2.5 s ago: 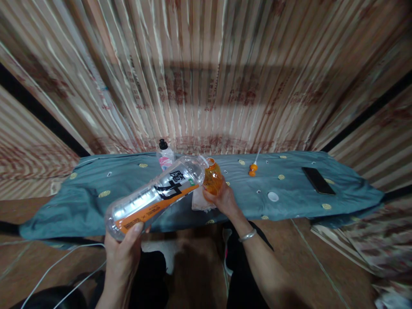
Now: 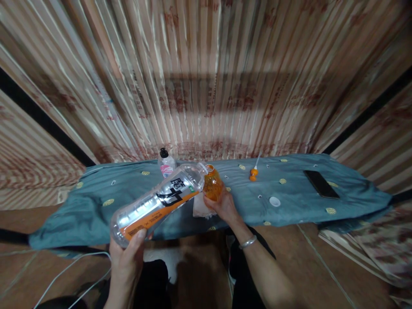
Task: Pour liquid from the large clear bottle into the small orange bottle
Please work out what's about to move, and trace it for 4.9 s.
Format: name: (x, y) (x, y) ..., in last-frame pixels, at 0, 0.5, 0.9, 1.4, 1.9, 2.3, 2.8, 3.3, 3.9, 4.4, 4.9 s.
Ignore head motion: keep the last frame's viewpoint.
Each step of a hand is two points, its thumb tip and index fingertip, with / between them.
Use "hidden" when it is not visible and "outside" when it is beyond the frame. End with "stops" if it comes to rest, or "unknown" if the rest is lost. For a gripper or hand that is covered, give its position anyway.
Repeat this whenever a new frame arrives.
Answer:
left hand: (146, 224)/(136, 206) (146, 222)/(135, 208) (144, 218)/(133, 204) (145, 221)/(137, 203) (145, 226)/(129, 208) (148, 225)/(135, 206) (150, 225)/(136, 210) (153, 224)/(140, 209) (155, 226)/(144, 214) (160, 227)/(150, 211) (160, 225)/(144, 204)

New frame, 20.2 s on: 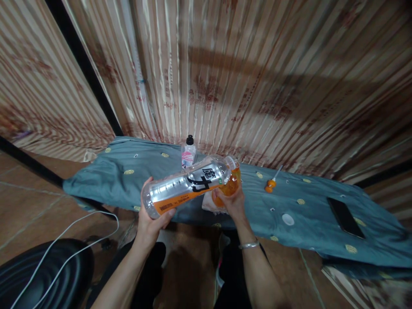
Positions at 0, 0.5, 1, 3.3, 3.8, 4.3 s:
left hand: (176, 207)/(152, 179) (176, 207)/(153, 179) (173, 207)/(151, 178) (173, 204)/(160, 182) stops

